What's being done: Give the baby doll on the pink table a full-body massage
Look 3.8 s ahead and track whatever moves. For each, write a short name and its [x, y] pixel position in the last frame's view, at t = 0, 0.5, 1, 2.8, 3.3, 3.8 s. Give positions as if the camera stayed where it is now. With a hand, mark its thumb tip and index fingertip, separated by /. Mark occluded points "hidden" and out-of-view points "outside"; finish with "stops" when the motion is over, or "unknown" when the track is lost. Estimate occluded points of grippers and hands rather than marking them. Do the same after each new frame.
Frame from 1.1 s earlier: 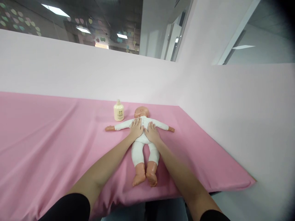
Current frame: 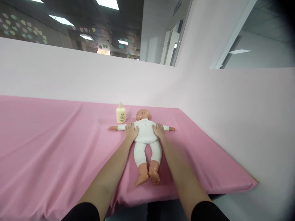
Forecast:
left hand: [136, 127]/[132, 123] [135, 126]/[134, 122] [142, 130]/[141, 124] unknown
right hand: [153, 125]/[158, 123] [154, 126]/[155, 122] [148, 130]/[146, 124] [150, 132]/[149, 135] [149, 130]/[148, 129] [148, 127]/[147, 128]

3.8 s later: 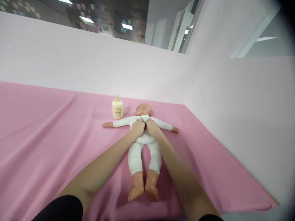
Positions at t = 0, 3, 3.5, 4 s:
left hand: [144, 127]/[144, 128] [142, 122]/[141, 122] unknown
right hand: [147, 126]/[147, 127] [151, 123]/[148, 121] [147, 130]/[148, 126] [154, 136]/[152, 134]

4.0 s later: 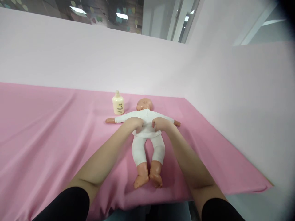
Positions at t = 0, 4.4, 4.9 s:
left hand: [136, 132]/[141, 130] [145, 132]/[142, 128] [141, 131]/[143, 127]

